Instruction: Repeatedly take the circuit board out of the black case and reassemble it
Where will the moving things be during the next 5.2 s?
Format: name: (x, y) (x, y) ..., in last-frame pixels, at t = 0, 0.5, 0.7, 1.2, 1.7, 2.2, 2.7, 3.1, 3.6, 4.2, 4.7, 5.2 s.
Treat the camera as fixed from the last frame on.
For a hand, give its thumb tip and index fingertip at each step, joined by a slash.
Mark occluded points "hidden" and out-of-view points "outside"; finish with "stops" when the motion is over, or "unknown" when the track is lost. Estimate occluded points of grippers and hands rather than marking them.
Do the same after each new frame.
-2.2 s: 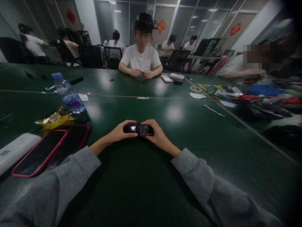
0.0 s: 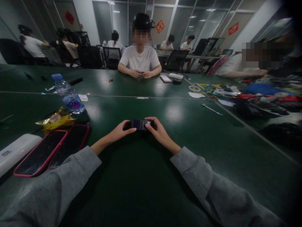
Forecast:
black plastic case: (142, 125) (142, 124) (142, 124) (151, 116) (148, 118) (145, 120) (143, 122) (143, 123) (141, 127) stops
green circuit board with small screen: hidden (129, 127) (128, 126) (139, 125) (136, 124) (133, 125) (130, 126) (130, 126) hidden hidden hidden hidden
right hand: (147, 125)/(146, 120) (144, 131)/(144, 120) (144, 132)/(145, 120) (153, 121)/(155, 113) (150, 125)/(152, 115) (147, 128)/(150, 116) (146, 130)/(148, 118) (145, 130)/(146, 119) (143, 134)/(143, 122) (142, 135)/(142, 122) (145, 130)/(147, 120) (145, 129)/(146, 121)

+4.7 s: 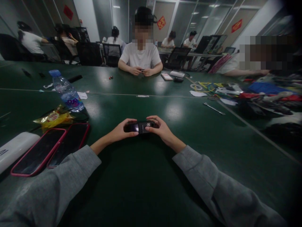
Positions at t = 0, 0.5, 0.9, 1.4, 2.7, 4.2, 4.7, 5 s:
left hand: (137, 133)/(137, 120) (136, 132)/(136, 120) (134, 124)/(135, 119) (133, 122)/(132, 117) (131, 119)/(131, 117) (137, 132)/(134, 119) stops
right hand: (146, 129)/(148, 119) (147, 128)/(147, 120) (147, 125)/(148, 119) (149, 124)/(148, 118) (149, 127)/(149, 119) (145, 130)/(146, 121) (145, 129)/(145, 122) (143, 134)/(145, 119)

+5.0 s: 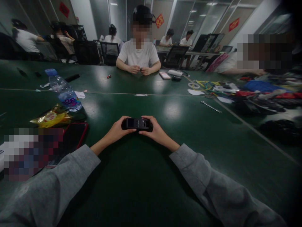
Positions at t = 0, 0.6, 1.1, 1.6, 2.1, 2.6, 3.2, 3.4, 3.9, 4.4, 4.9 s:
black plastic case: (138, 125) (154, 111) (152, 116) (151, 116) (151, 116) (151, 116) (148, 117) (146, 118) (148, 113) (146, 115) (147, 112)
right hand: (141, 133)/(143, 118) (154, 117)/(160, 111) (152, 119)/(157, 114) (151, 120)/(157, 114) (151, 120)/(157, 114) (152, 120)/(156, 113) (149, 124)/(151, 113) (147, 127)/(149, 112) (149, 122)/(154, 109) (147, 124)/(150, 110) (150, 123)/(153, 108)

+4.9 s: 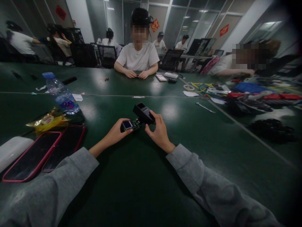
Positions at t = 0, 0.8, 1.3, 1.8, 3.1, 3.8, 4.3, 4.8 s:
left hand: (132, 130)/(130, 120) (128, 128)/(126, 115) (127, 126)/(127, 116) (128, 128)/(128, 116) (131, 129)/(129, 120) (129, 130)/(130, 121) (128, 130)/(128, 119) (128, 128)/(127, 117)

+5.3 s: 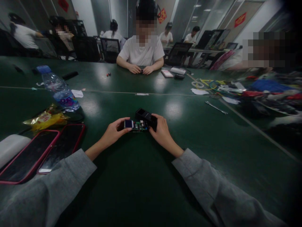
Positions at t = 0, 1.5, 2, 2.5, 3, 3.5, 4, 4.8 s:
black plastic case: (146, 119) (148, 118) (149, 116) (140, 120) (136, 126) (136, 127) (137, 131) (138, 129)
left hand: (130, 130)/(130, 119) (129, 129)/(133, 122) (128, 128)/(133, 123) (132, 134)/(126, 111) (133, 137)/(126, 112) (134, 136)/(128, 114) (129, 124)/(132, 120) (131, 126)/(132, 119)
right hand: (152, 127)/(152, 115) (152, 126)/(152, 116) (152, 123)/(156, 113) (147, 129)/(149, 117) (143, 132)/(143, 119) (142, 135)/(142, 120) (144, 137)/(140, 126) (145, 131)/(145, 122)

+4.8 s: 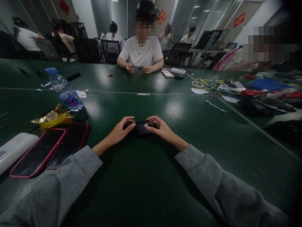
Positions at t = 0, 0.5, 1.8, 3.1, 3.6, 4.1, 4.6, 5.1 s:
right hand: (147, 129)/(147, 121) (151, 122)/(151, 116) (155, 118)/(153, 116) (156, 117)/(151, 115) (156, 117)/(152, 115) (156, 117)/(152, 115) (155, 118)/(150, 117) (154, 119)/(149, 118)

